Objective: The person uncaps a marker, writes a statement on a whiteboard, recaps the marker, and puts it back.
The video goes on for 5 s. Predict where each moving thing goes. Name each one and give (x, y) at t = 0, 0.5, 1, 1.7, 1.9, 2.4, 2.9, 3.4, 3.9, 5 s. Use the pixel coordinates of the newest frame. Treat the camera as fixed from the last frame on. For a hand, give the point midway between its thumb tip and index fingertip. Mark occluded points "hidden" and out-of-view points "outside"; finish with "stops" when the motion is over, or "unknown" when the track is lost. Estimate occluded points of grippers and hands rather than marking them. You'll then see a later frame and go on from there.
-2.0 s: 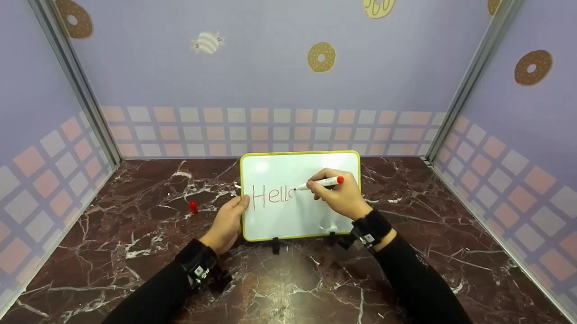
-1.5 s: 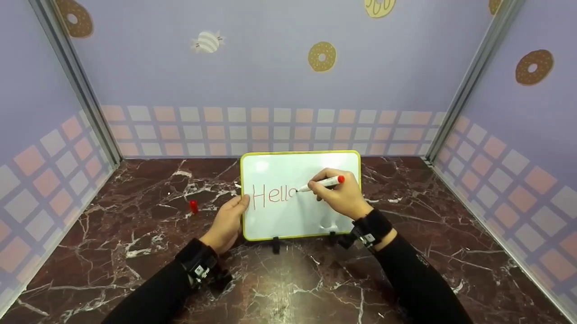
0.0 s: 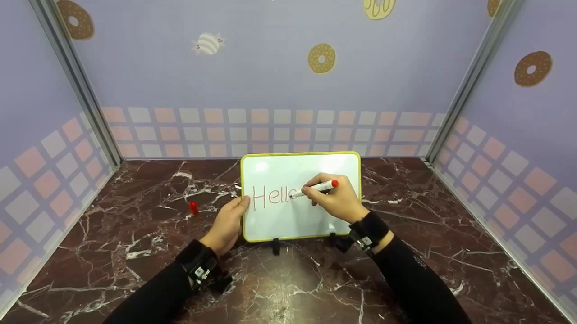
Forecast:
white marker with red end: (316, 189) (322, 183) (328, 185) (332, 185) (332, 186) (331, 186) (331, 187) (331, 188) (331, 190) (334, 186)
right hand: (301, 186) (307, 180) (313, 181) (317, 182) (316, 182) (316, 182) (316, 183) (317, 186) (317, 189) (319, 184)

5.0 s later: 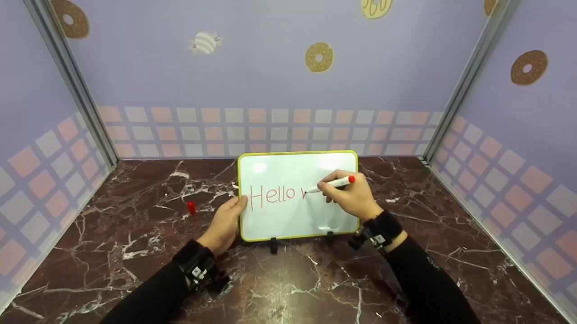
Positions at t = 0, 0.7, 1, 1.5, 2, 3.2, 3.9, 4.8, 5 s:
white marker with red end: (332, 184) (333, 182) (333, 183) (333, 185) (333, 187) (337, 183) (338, 181) (342, 181) (347, 182)
right hand: (316, 183) (317, 179) (318, 180) (319, 183) (319, 186) (322, 181) (323, 178) (328, 177) (332, 178)

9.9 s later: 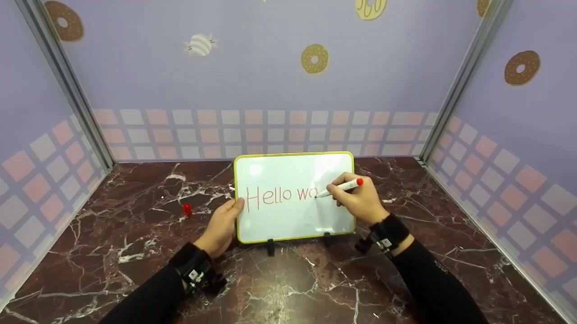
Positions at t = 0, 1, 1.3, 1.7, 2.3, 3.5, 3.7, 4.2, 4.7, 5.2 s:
white marker with red end: (341, 188) (338, 188) (338, 188) (343, 184) (350, 180) (348, 182) (348, 182) (347, 184) stops
right hand: (327, 186) (322, 186) (322, 186) (328, 181) (336, 177) (333, 179) (334, 179) (334, 181) stops

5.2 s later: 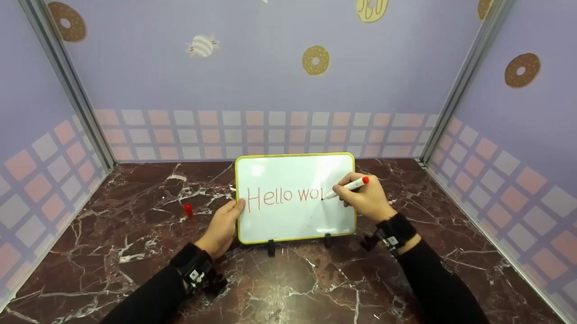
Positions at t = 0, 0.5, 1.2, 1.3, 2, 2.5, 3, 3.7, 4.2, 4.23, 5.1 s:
white marker with red end: (347, 188) (348, 185) (350, 183) (351, 183) (352, 182) stops
right hand: (333, 186) (335, 183) (335, 180) (336, 180) (339, 179) (344, 176) (347, 175) (343, 179) stops

